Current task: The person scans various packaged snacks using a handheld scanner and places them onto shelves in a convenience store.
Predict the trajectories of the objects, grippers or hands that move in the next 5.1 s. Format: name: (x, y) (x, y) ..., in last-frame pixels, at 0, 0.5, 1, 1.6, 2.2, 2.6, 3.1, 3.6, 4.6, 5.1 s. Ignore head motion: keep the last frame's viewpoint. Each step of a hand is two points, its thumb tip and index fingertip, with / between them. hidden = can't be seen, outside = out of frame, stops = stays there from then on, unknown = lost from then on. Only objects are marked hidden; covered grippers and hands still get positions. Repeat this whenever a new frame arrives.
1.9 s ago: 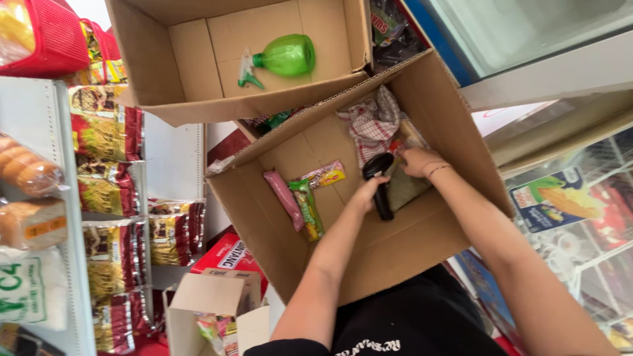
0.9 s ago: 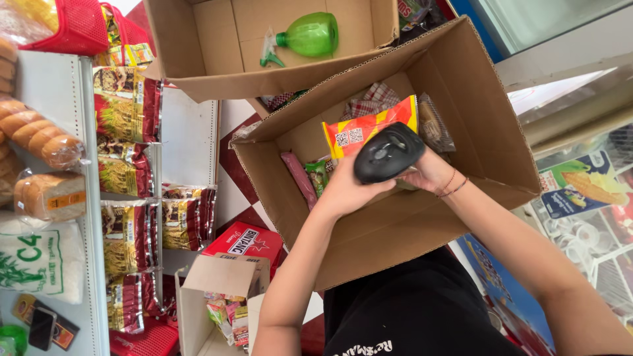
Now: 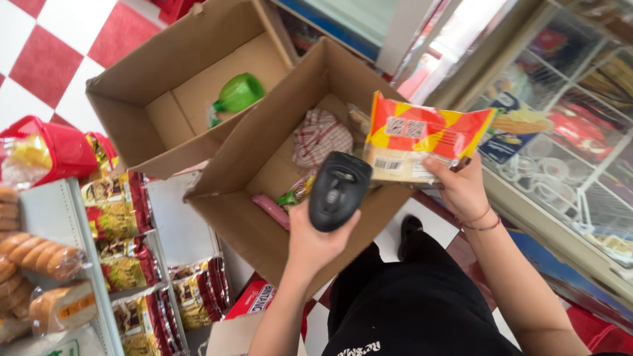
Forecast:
black handheld barcode scanner: (338, 191) (487, 187) (538, 170) (572, 166) (537, 173) (625, 214) outside hidden outside hidden
red and yellow Aoka bread pack: (423, 141) (556, 136) (613, 169) outside (612, 203) outside outside hidden hidden hidden
left hand: (358, 211)/(346, 198) (505, 213)/(493, 190) (536, 194)/(547, 166) (568, 199)/(591, 165) (528, 199)/(543, 173) (612, 247)/(632, 213) outside unknown
right hand: (423, 162)/(428, 137) (543, 161)/(562, 143) outside outside outside outside outside unknown

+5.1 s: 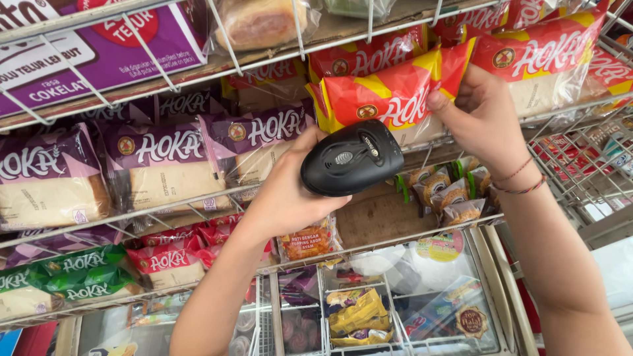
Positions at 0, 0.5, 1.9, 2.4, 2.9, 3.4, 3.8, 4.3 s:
black handheld barcode scanner: (351, 159) (355, 161) outside outside outside outside outside outside
left hand: (346, 200)/(341, 155) (347, 200)/(338, 161) outside outside outside outside outside outside
right hand: (429, 94)/(428, 77) (425, 104)/(430, 89) outside outside outside outside outside outside

